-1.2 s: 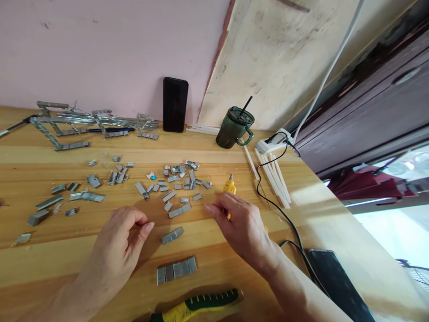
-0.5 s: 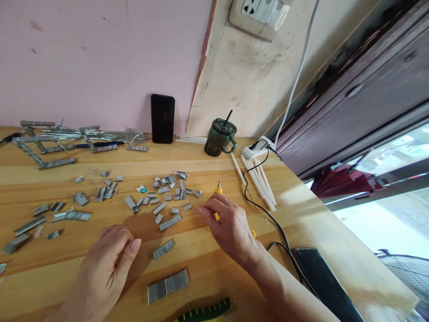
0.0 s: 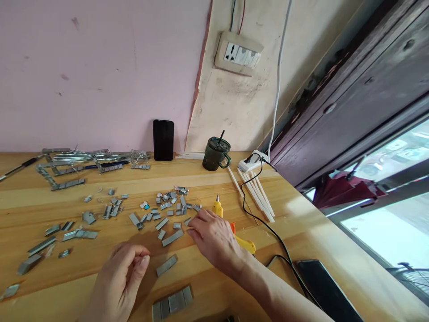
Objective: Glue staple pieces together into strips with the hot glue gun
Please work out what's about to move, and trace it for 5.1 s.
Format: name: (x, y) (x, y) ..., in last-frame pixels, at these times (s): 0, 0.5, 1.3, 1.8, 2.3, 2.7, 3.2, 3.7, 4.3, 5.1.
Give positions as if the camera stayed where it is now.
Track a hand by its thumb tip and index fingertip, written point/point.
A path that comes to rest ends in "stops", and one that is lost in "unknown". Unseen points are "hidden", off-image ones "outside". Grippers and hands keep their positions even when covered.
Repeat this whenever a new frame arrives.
small staple piece: hidden hidden (169, 223) (153, 271) (155, 273) (151, 272) (156, 272) (162, 280) stops
left hand: (147, 257)/(147, 260) (151, 256)/(150, 265) (151, 259)/(150, 258) (147, 276)/(151, 274) (150, 276)/(156, 279) (147, 276)/(152, 277) (152, 271)/(154, 280) (159, 277)/(155, 292) (160, 279)/(151, 290) (154, 276)/(149, 291)
right hand: (191, 227)/(191, 232) (180, 209)/(179, 209) (168, 229)/(165, 235) (158, 276)/(155, 284) (167, 269)/(160, 284) (172, 254)/(167, 268) (195, 218)/(190, 226) (158, 296)/(160, 293) (153, 296)/(160, 284) (151, 295)/(161, 284)

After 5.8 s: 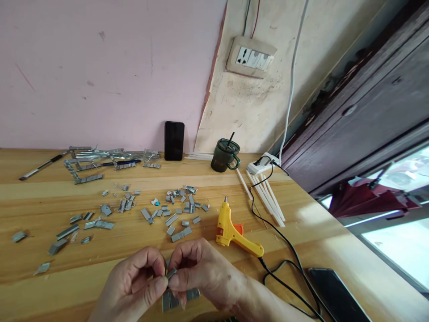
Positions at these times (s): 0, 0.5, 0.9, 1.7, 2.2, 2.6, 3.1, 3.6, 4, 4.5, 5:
small staple piece: (172, 274) (172, 261) (172, 257) (169, 267) (174, 268) (172, 270) (174, 282) (175, 278) (187, 275) (194, 272) (164, 308)
left hand: (165, 271)/(159, 281) (157, 258)/(154, 266) (147, 235)/(142, 264) (161, 270)/(165, 275) (170, 269)/(160, 277) (167, 271)/(162, 278) (171, 289)/(158, 300) (173, 284)/(157, 287) (191, 286)/(164, 291) (203, 287)/(182, 289) outside
right hand: (167, 288)/(172, 276) (168, 266)/(171, 264) (169, 259)/(172, 260) (166, 277)/(162, 263) (168, 287)/(170, 269) (163, 283)/(172, 269) (166, 298)/(173, 278) (167, 302)/(176, 279) (207, 319)/(184, 267) (200, 301)/(182, 263) outside/(167, 297)

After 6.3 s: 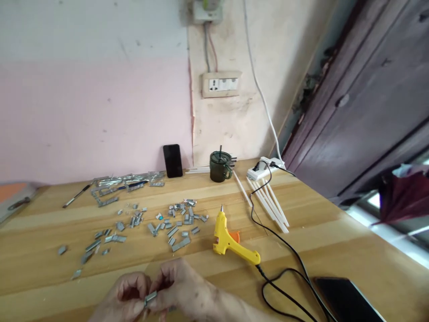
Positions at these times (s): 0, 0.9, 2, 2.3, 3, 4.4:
small staple piece: (151, 297) (153, 285) (152, 289) (154, 280) (155, 280) (170, 253)
left hand: (147, 301)/(141, 307) (143, 286)/(143, 294) (153, 294)/(148, 305) (150, 283)/(147, 296) (149, 280)/(148, 294) (143, 255)/(131, 277)
right hand: (144, 315)/(153, 300) (143, 295)/(162, 283) (169, 277)/(147, 290) (163, 283)/(147, 269) (161, 280)/(149, 280) (172, 257)/(165, 254)

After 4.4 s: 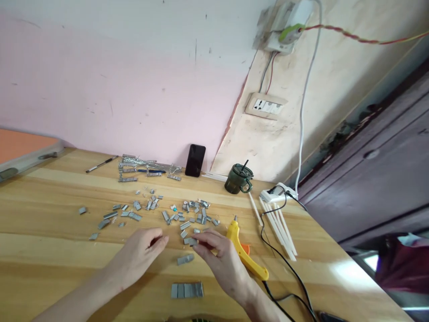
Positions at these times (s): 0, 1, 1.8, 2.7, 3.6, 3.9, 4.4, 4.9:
yellow hot glue gun: (239, 248) (239, 248) (239, 248) (239, 248) (238, 244) (238, 247) (247, 243) (241, 252)
narrow glued staple strip: (185, 259) (186, 260) (186, 261) (185, 262) (184, 261) (185, 260) (185, 246) (183, 244)
small staple piece: (193, 242) (201, 252) (198, 254) (198, 253) (203, 251) stops
left hand: (167, 236)/(154, 253) (182, 261)/(183, 259) (179, 259)/(181, 264) (183, 264)/(184, 262) (181, 262)/(185, 259) (181, 258)/(184, 261) (184, 246)/(188, 245) (183, 244)/(186, 243)
right hand: (195, 246)/(188, 241) (204, 259)/(198, 259) (202, 264)/(197, 264) (203, 265)/(197, 262) (234, 247)/(231, 234) (242, 259)/(238, 246) (255, 247)/(232, 247) (252, 245)/(229, 266)

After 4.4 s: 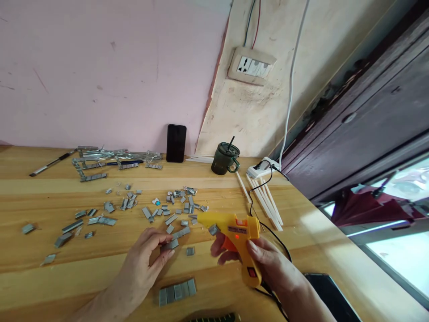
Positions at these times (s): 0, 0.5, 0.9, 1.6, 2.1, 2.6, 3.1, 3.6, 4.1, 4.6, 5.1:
yellow hot glue gun: (238, 236) (232, 245) stops
right hand: (247, 241)/(221, 242) (243, 237)/(219, 262) (245, 240)/(222, 265) (244, 242)/(223, 267) (244, 243)/(223, 268) (244, 242)/(223, 267) (244, 243)/(223, 268) (244, 243)/(225, 269) (244, 242)/(224, 269) (245, 247)/(228, 272) (245, 245)/(225, 269)

